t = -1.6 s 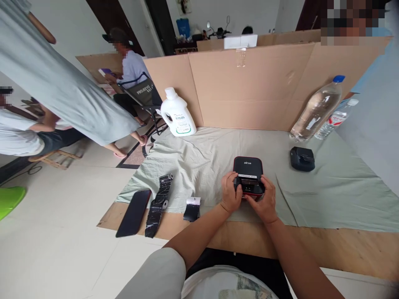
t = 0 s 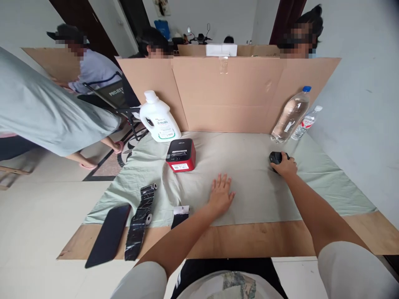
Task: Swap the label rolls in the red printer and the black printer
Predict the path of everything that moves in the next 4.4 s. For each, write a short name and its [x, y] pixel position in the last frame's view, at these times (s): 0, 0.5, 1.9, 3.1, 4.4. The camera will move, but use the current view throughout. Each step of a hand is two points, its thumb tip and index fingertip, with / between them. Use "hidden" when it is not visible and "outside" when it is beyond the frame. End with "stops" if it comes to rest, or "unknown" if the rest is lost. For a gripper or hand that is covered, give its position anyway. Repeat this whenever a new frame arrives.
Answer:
small black label printer: [277, 159] [235, 185] [235, 192] stops
glossy black label roll with silvery tail: hidden hidden hidden [238, 189] [154, 238]
left hand: [231, 191]/[230, 180] [225, 196]/[228, 184] [224, 189]/[227, 175] [235, 188]/[236, 185] [174, 217]/[176, 209]
right hand: [271, 163]/[282, 153] [230, 190]/[239, 175] [230, 207]/[234, 192] [249, 189]/[244, 180] [230, 204]/[240, 179]

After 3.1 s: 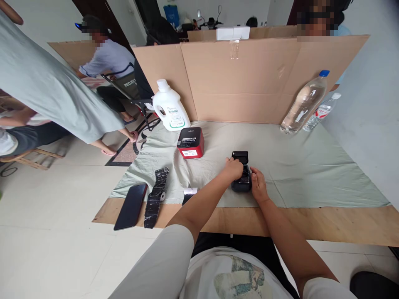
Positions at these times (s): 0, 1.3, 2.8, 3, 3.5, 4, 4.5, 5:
small black label printer: [241, 177] [239, 175] [243, 175] [243, 175] [243, 175] [242, 175] [241, 175] [254, 160]
white label roll with short black tail: [190, 194] [190, 194] [242, 172] [240, 172] hidden hidden hidden hidden
glossy black label roll with silvery tail: [243, 174] [168, 208] [171, 204] stops
left hand: [241, 175]/[242, 172] [184, 195]/[186, 189] [240, 159]/[241, 159] [238, 156]/[239, 149] [238, 180]/[240, 170] [236, 180]/[239, 171] [230, 178]/[232, 169] [229, 174]/[231, 170]
right hand: [254, 175]/[250, 168] [235, 188]/[246, 166] [242, 183]/[242, 179] [243, 182]/[242, 179] [241, 184]/[247, 172] [237, 185]/[247, 173] [235, 181]/[248, 165] [249, 167]/[264, 153]

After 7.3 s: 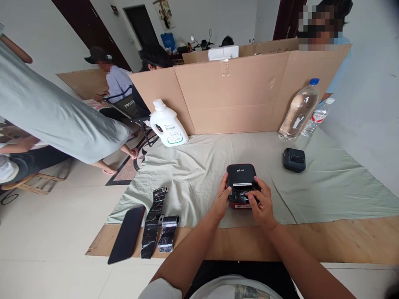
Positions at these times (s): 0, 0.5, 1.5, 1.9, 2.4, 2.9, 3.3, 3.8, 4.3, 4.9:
black label roll with long marbled tail: [160, 196] [160, 196] [160, 196] [160, 196] [158, 197] [179, 195] [241, 186] [244, 184] [243, 186] [243, 188]
black label roll with crinkled tail: hidden hidden [242, 182] [226, 186] [192, 188] stops
left hand: [229, 187]/[227, 174] [230, 192]/[230, 174] [248, 184]/[244, 183] [223, 183]/[227, 177] [167, 186]/[169, 181] [179, 205]/[186, 195] [242, 187]/[247, 178] [242, 186]/[244, 179] [246, 179]/[247, 182] [233, 188]/[234, 173]
right hand: [251, 196]/[247, 195] [251, 198]/[248, 195] [261, 196]/[258, 183] [261, 196]/[258, 183] [261, 196]/[257, 184] [256, 195]/[257, 183] [247, 202]/[257, 188] [252, 201]/[248, 196] stops

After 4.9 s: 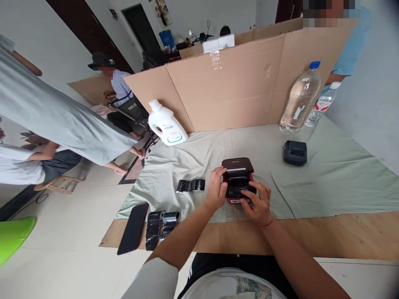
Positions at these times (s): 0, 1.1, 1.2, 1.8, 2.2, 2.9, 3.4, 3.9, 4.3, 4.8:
red label printer with black lid: [238, 179] [239, 180] [239, 180] [195, 152] [190, 156] stops
small black label printer: [295, 153] [295, 153] [295, 153] [295, 153] [295, 153] [292, 161] [242, 184] [240, 189] stops
left hand: [225, 184]/[227, 170] [229, 193]/[224, 179] [229, 191]/[220, 176] [188, 153]/[188, 148] [180, 157]/[180, 156] [243, 207]/[246, 192] [231, 203]/[234, 199] [228, 201]/[233, 195] [227, 194]/[232, 192] [231, 186]/[233, 172]
right hand: [244, 197]/[243, 193] [238, 197]/[253, 178] [238, 197]/[255, 178] [197, 162]/[203, 144] [202, 167]/[205, 153] [285, 164]/[300, 151] [237, 191]/[246, 174] [237, 205]/[239, 186] stops

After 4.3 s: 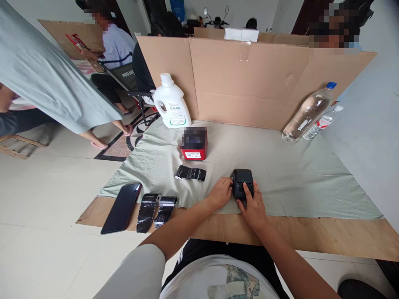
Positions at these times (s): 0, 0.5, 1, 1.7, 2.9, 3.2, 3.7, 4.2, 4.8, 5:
white label roll with short black tail: hidden hidden hidden [242, 177] [247, 177] [216, 194] [184, 207] stops
glossy black label roll with silvery tail: [165, 210] [165, 210] [165, 210] [165, 210] [165, 210] [165, 210] [165, 210] [176, 209] [245, 180] [245, 180]
left hand: [229, 187]/[234, 185] [233, 180]/[236, 167] [234, 181]/[237, 167] [234, 181]/[236, 170] [244, 177]/[245, 173] [217, 192]/[220, 186] [184, 205]/[189, 198] [170, 209]/[176, 203] [243, 179]/[245, 173] [242, 179]/[243, 174]
right hand: [240, 198]/[244, 182] [239, 198]/[244, 183] [239, 198]/[244, 183] [247, 179]/[251, 164] [259, 177]/[256, 173] [258, 177]/[256, 173] [257, 177]/[255, 173] [257, 177]/[255, 174] [250, 185]/[254, 173] [250, 184]/[251, 175]

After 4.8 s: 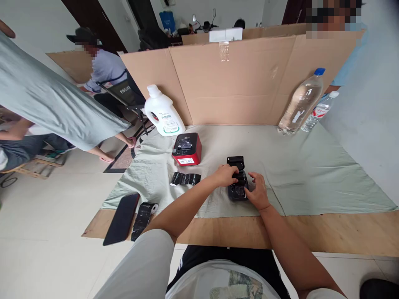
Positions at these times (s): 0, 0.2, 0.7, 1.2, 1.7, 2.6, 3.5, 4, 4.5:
red label printer with black lid: [186, 149] [186, 149] [186, 149] [186, 149] [186, 149] [186, 149] [186, 149] [193, 148] [239, 175]
small black label printer: [238, 184] [238, 183] [239, 182] [238, 183] [237, 184] [237, 174] [289, 152] stops
left hand: [237, 181]/[238, 174] [236, 181]/[237, 175] [240, 178]/[239, 177] [227, 174]/[229, 162] [233, 189]/[236, 179] [224, 180]/[224, 173] [191, 158]/[190, 152] [182, 147]/[185, 144] [227, 183]/[225, 170]
right hand: [243, 186]/[247, 173] [244, 186]/[244, 176] [240, 190]/[241, 183] [247, 185]/[245, 183] [248, 183]/[243, 182] [236, 183]/[245, 165] [228, 150]/[232, 139] [193, 158]/[200, 141] [246, 196]/[255, 176]

